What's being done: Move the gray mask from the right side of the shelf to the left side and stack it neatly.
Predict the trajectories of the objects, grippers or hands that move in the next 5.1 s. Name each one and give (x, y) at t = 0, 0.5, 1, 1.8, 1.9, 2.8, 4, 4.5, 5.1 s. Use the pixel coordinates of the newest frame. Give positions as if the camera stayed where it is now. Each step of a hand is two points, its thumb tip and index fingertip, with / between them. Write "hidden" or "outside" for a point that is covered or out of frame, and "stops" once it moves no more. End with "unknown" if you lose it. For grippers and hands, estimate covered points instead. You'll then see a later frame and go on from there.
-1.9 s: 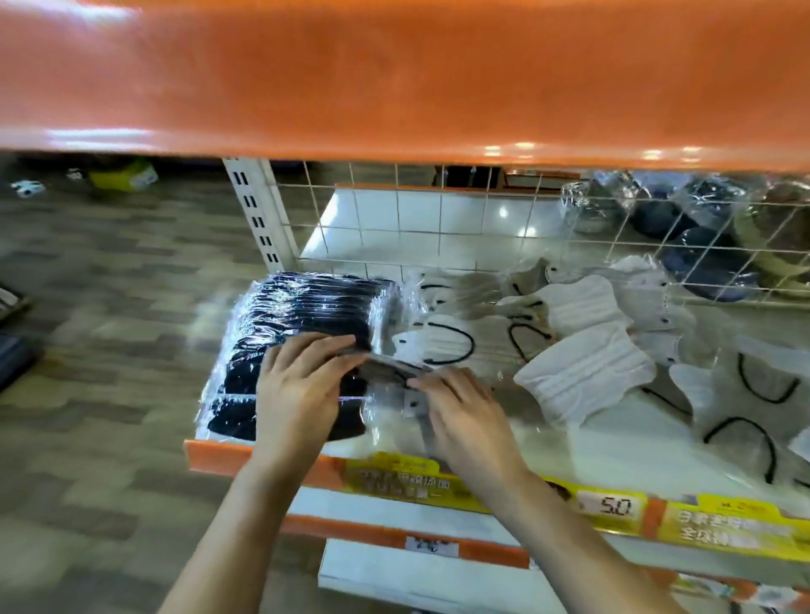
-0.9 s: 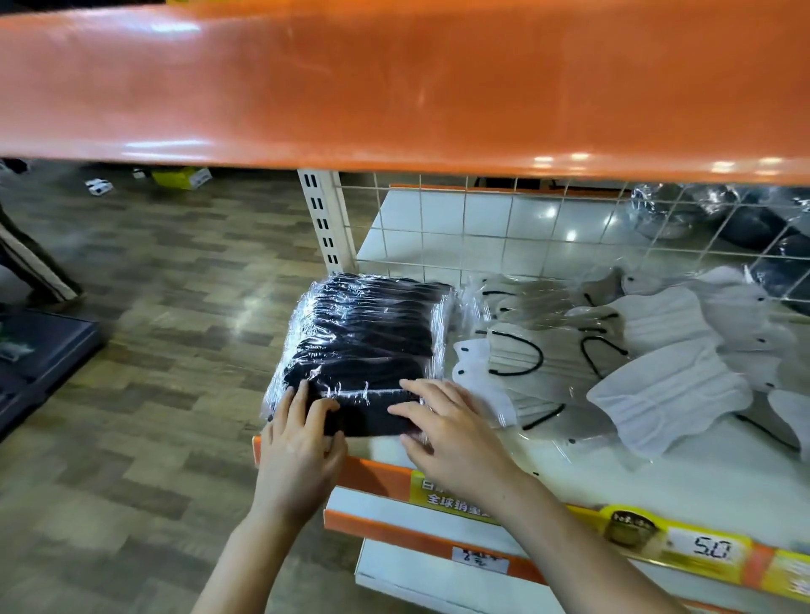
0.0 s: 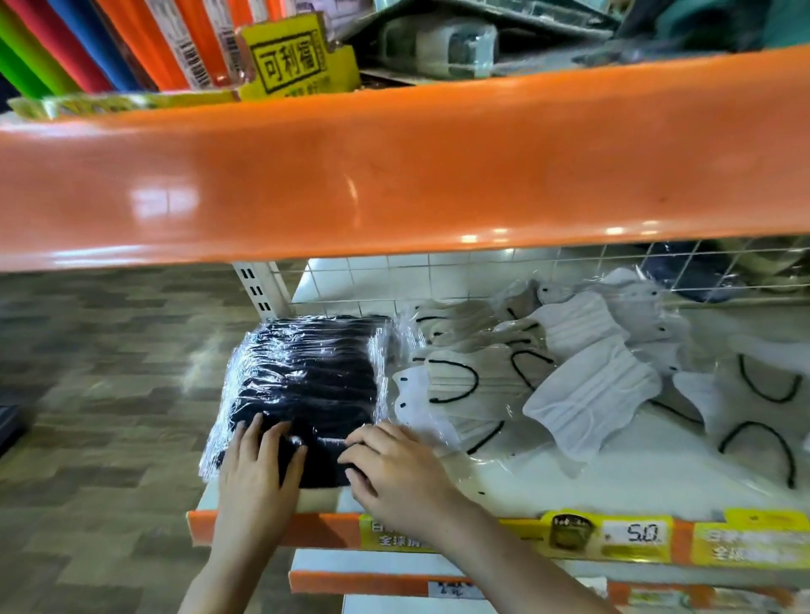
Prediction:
black mask in clear wrapper: (310, 458) (287, 474) stops
gray mask with black ear loops: (491, 377) (491, 377) (492, 371) (554, 346) (567, 343) (502, 379) (502, 395) hidden hidden
white mask in clear wrapper: (572, 323) (572, 323) (572, 323) (572, 323) (572, 323) (572, 323) (572, 323) (558, 361) (563, 370)
left hand: (305, 448)/(284, 437) (471, 408)/(459, 382) (460, 401)/(441, 371) (467, 398)/(445, 372) (472, 402)/(450, 380) (465, 386)/(464, 363) (582, 434)/(565, 393) (572, 404)/(521, 329) (552, 405)/(545, 374)
right hand: (350, 464)/(343, 464) (496, 408)/(486, 386) (494, 421)/(514, 354) (566, 375)/(560, 379) (573, 373)/(573, 369) (504, 412)/(523, 391) (597, 337)/(622, 318) (607, 397)/(584, 378) (639, 319)/(668, 316)

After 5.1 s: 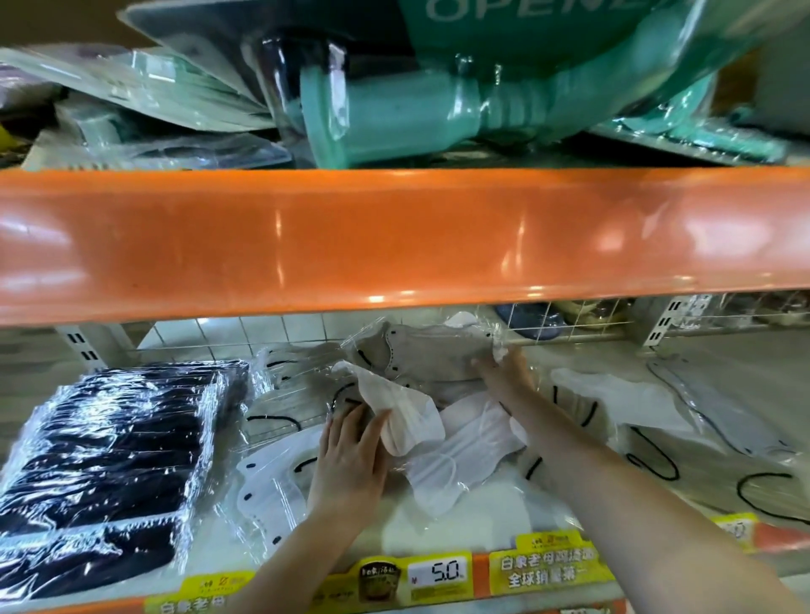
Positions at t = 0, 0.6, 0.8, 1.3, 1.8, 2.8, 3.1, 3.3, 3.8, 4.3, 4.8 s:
black mask in clear wrapper: (438, 354) (443, 347) (425, 356) (373, 421) (329, 418) (81, 544) (92, 569) (103, 557) (100, 556) (90, 552) (90, 552)
white mask in clear wrapper: (399, 409) (410, 412) (408, 405) (416, 386) (421, 371) stops
left hand: (384, 445)/(383, 415) (393, 432)/(401, 432) (402, 427)/(416, 420) (339, 440)/(352, 415) (328, 472)/(324, 434) outside/(8, 549) (23, 590)/(59, 561) (73, 563)/(79, 520) (41, 520)/(16, 487) (18, 491)/(12, 481) outside/(28, 477)
right hand: (474, 357)/(502, 352) (513, 339)/(509, 337) (465, 379)/(466, 378) (393, 486)/(385, 431) (363, 437)/(358, 434) (139, 553)/(114, 549) (92, 589)/(105, 579) (99, 573)/(101, 566) (118, 551)/(116, 499) (90, 557)/(113, 468) (82, 567)/(110, 468)

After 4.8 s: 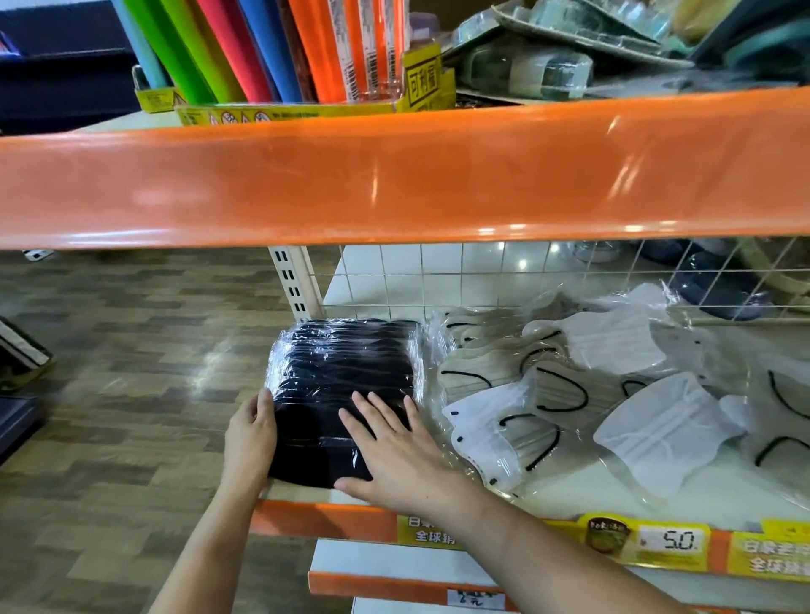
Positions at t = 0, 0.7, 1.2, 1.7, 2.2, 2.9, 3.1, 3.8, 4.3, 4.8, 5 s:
black mask in clear wrapper: hidden hidden hidden hidden hidden hidden hidden (564, 398) (536, 396) (492, 363) (489, 369)
black mask in clear wrapper: hidden hidden hidden hidden hidden hidden hidden hidden (569, 379) (535, 355) (535, 352)
black mask in clear wrapper: hidden hidden hidden hidden hidden hidden hidden hidden (605, 367) (583, 352) (582, 348)
gray mask with black ear loops: (686, 351) (686, 351) (686, 351) (686, 351) (686, 351) (671, 321) (708, 301) (613, 345) (624, 344) (566, 399) (575, 397)
left hand: (264, 389)/(276, 400) (287, 406)/(257, 388) (454, 393)/(448, 375) (626, 393)/(612, 366) (623, 387)/(596, 369) (616, 388)/(612, 384) (620, 371)/(614, 362) (598, 370)/(599, 369) (535, 372)/(540, 372) (494, 380)/(470, 378) (494, 382)/(497, 370)
right hand: (337, 476)/(343, 401) (358, 421)/(388, 361) (466, 390)/(473, 352) (649, 383)/(649, 356) (690, 372)/(694, 359) (683, 332)/(703, 337) (734, 302)/(732, 300) (597, 397)/(623, 346) (640, 359)/(647, 379) (607, 420)/(580, 393) (586, 455)/(582, 412)

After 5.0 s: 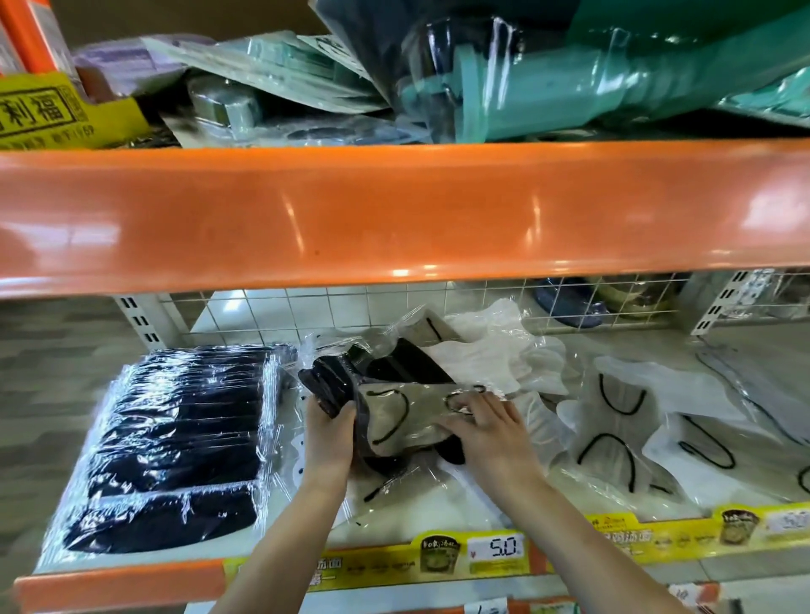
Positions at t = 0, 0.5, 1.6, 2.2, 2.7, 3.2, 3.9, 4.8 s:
black mask in clear wrapper: (344, 392) (371, 424) (295, 410) (354, 395) (207, 454) (90, 533) (97, 542) (130, 520)
black mask in clear wrapper: (386, 372) (404, 408) stops
black mask in clear wrapper: (420, 367) (456, 404) stops
gray mask with black ear loops: (420, 415) (487, 367) stops
left hand: (350, 406)/(352, 394) (337, 403)/(333, 408) (268, 366)/(272, 365) (323, 453)/(340, 405) (196, 456)/(241, 423) (89, 531)/(136, 496) (129, 507)/(82, 472) (119, 426)/(98, 436)
right hand: (440, 470)/(436, 428) (496, 397)/(504, 385) (341, 402)/(349, 382) (349, 406)/(352, 395) (267, 493)/(276, 421) (235, 528)/(184, 513) (188, 528)/(175, 488) (171, 503)/(164, 450)

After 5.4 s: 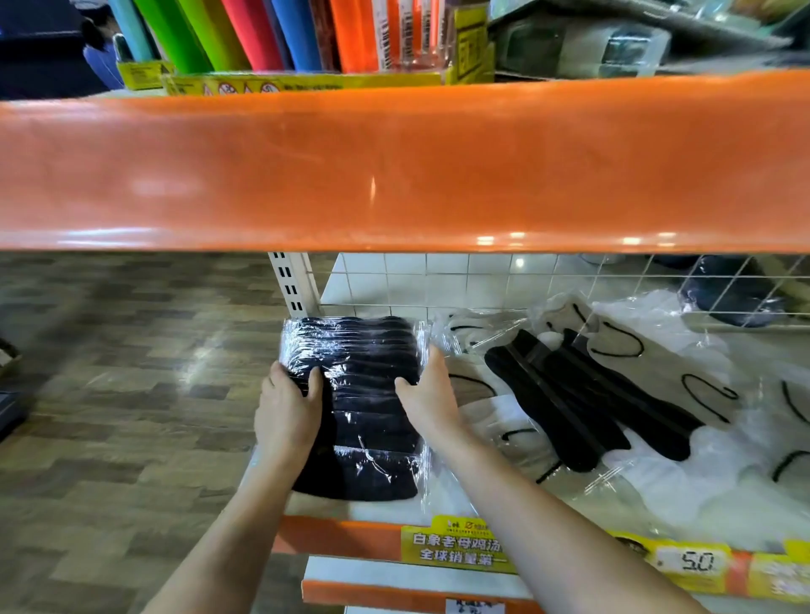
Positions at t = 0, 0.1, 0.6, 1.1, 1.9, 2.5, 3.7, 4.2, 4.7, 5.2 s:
black mask in clear wrapper: (554, 400) (554, 400) (554, 400) (554, 400) (554, 400) (546, 387) (523, 439) (385, 469) (344, 480) (352, 475)
left hand: (314, 370)/(283, 374) (315, 369)/(286, 372) (308, 360)/(284, 366) (316, 397)/(286, 375) (471, 430)/(472, 400) (555, 434)/(537, 405) (522, 418)/(494, 380) (365, 459)/(375, 439) (340, 479)/(326, 473) (350, 459)/(337, 453)
right hand: (399, 379)/(427, 341) (399, 379)/(430, 340) (404, 382)/(442, 339) (364, 446)/(380, 377) (496, 422)/(481, 401) (549, 465)/(548, 438) (549, 448)/(533, 421) (411, 450)/(394, 436) (366, 484)/(366, 479) (370, 480)/(363, 473)

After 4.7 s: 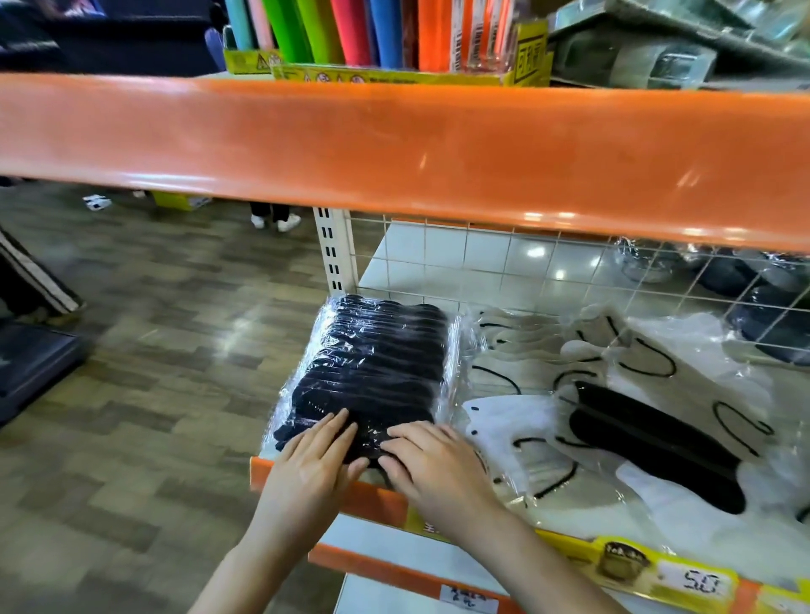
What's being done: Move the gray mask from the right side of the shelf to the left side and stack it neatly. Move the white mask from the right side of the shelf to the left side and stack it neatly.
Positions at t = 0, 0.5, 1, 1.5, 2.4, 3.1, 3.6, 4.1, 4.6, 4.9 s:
black mask in clear wrapper: (658, 446) (658, 446) (658, 446) (667, 433) (633, 458) (569, 449) (437, 389) (384, 403) (350, 443) (351, 445)
left hand: (359, 444)/(347, 440) (371, 428)/(358, 424) (542, 441)/(550, 423) (609, 460)/(596, 433) (597, 418)/(603, 431) (528, 387)/(540, 399) (418, 383)/(427, 378) (354, 407)/(369, 394) (319, 440)/(335, 432) (334, 438)/(335, 427)
right hand: (383, 453)/(383, 450) (387, 450)/(381, 445) (590, 444)/(579, 429) (633, 464)/(653, 435) (673, 467)/(658, 456) (593, 434)/(563, 410) (498, 487)/(475, 417) (429, 455)/(410, 400) (368, 471)/(374, 445) (363, 475)/(376, 441)

